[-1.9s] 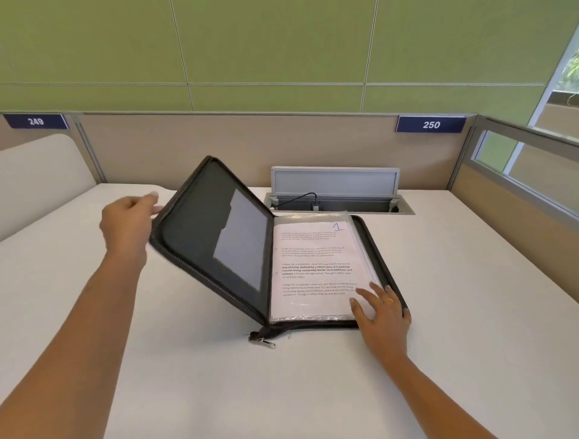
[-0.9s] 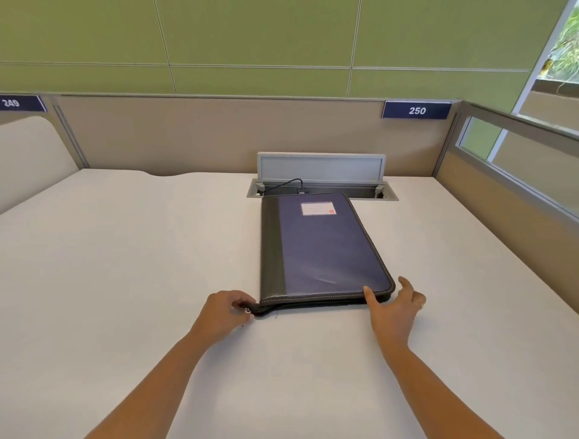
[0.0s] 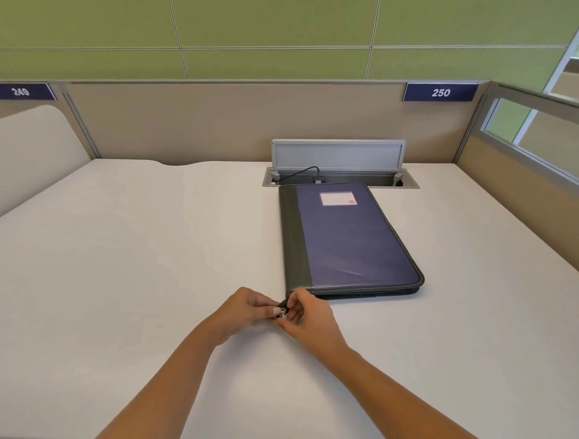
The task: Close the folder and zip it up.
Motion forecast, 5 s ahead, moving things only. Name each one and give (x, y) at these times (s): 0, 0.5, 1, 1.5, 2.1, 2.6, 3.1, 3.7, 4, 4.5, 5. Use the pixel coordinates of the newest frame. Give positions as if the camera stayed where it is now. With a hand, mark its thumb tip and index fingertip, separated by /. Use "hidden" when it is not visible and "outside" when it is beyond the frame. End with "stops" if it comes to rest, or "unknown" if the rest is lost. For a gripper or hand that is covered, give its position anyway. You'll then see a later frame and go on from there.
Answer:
navy and black zip folder: (342, 237) (340, 237) (340, 238) (340, 238) (330, 237) (331, 237) (317, 240) (292, 245) (294, 248) (310, 251) (309, 250)
left hand: (280, 312)/(287, 311) (280, 310)/(275, 315) (273, 312)/(274, 315) (260, 298)/(260, 303) (245, 288)/(244, 292) (267, 273)/(268, 259) (348, 292)/(358, 275) (287, 297)/(285, 301) (306, 302)/(302, 307) (332, 324)/(335, 322) (347, 270)/(338, 244)
right hand: (277, 320)/(289, 311) (278, 318)/(291, 309) (283, 313)/(281, 313) (322, 298)/(323, 305) (384, 298)/(382, 302) (397, 298)/(394, 298) (361, 309)/(360, 309) (338, 286)/(337, 290) (351, 280)/(349, 283) (375, 266)/(374, 267) (375, 273)/(372, 270)

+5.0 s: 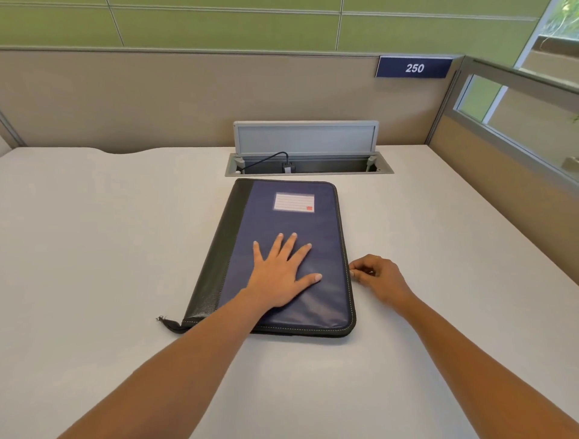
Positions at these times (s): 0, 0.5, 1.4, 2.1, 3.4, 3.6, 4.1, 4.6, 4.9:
navy and black zip folder: (279, 252) (273, 251) (272, 251) (277, 258) (301, 263) (303, 261) (306, 252) (309, 256) (310, 257)
left hand: (321, 274)/(310, 242) (315, 270)/(303, 238) (350, 259)/(343, 262) (341, 245)/(331, 254) (255, 188)/(264, 188) (254, 187)/(264, 187) (237, 161)/(243, 163) (252, 178)/(246, 169) (269, 204)/(266, 190)
right hand: (351, 273)/(348, 270) (345, 256)/(342, 256) (353, 263)/(348, 263) (342, 230)/(343, 231) (337, 187)/(338, 185) (319, 183)/(322, 181) (254, 183)/(257, 177) (253, 180)/(259, 176) (288, 204)/(298, 192)

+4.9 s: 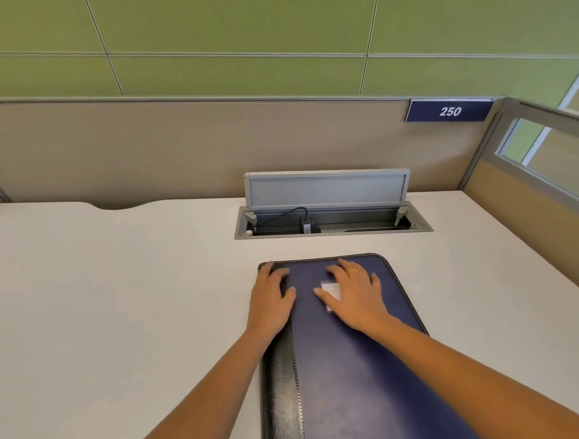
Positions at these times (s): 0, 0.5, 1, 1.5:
navy and black zip folder: (348, 362) (351, 396) (256, 354) (261, 354)
left hand: (292, 285)/(286, 265) (339, 384)/(314, 324) (237, 341)/(226, 306) (232, 350)/(225, 315)
right hand: (316, 286)/(326, 265) (375, 420)/(374, 343) (253, 374)/(283, 310) (265, 347)/(288, 314)

